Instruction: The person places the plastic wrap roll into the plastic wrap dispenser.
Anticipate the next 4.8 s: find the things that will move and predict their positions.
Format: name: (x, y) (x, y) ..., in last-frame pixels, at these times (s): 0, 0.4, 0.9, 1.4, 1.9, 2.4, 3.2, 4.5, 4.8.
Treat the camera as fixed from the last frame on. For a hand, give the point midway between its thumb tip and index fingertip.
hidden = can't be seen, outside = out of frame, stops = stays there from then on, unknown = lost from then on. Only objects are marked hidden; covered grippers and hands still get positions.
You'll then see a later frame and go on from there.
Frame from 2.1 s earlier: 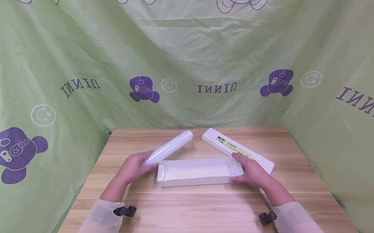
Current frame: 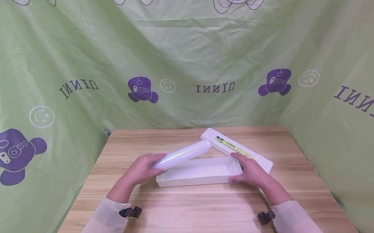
plastic wrap roll: (181, 155) (183, 157) (186, 158) (189, 161) (192, 162) (195, 163) (198, 164) (203, 167) (204, 168)
left hand: (165, 164) (167, 165) (169, 166) (172, 168) (174, 168) (177, 168) (180, 169) (187, 171) (188, 171)

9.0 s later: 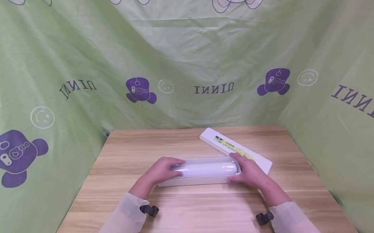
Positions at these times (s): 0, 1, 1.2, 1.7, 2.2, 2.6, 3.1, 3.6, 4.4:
left hand: (184, 169) (179, 167) (177, 167) (173, 167) (168, 168) (165, 169) (162, 170) stops

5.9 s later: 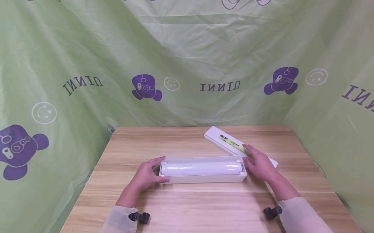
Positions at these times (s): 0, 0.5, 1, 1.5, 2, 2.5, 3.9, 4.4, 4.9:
white dispenser lid with green label: (240, 148) (240, 148) (240, 148) (240, 148) (240, 148) (240, 148) (241, 145) (240, 143) (239, 140)

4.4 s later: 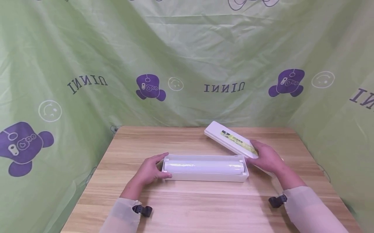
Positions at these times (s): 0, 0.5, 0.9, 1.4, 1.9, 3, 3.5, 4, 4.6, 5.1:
white dispenser lid with green label: (243, 145) (243, 142) (240, 140) (236, 141) (232, 142) (221, 148) (216, 150) (211, 152) (209, 154) (208, 155)
right hand: (249, 150) (250, 148) (247, 147) (244, 148) (240, 149) (230, 153) (225, 155) (220, 157) stops

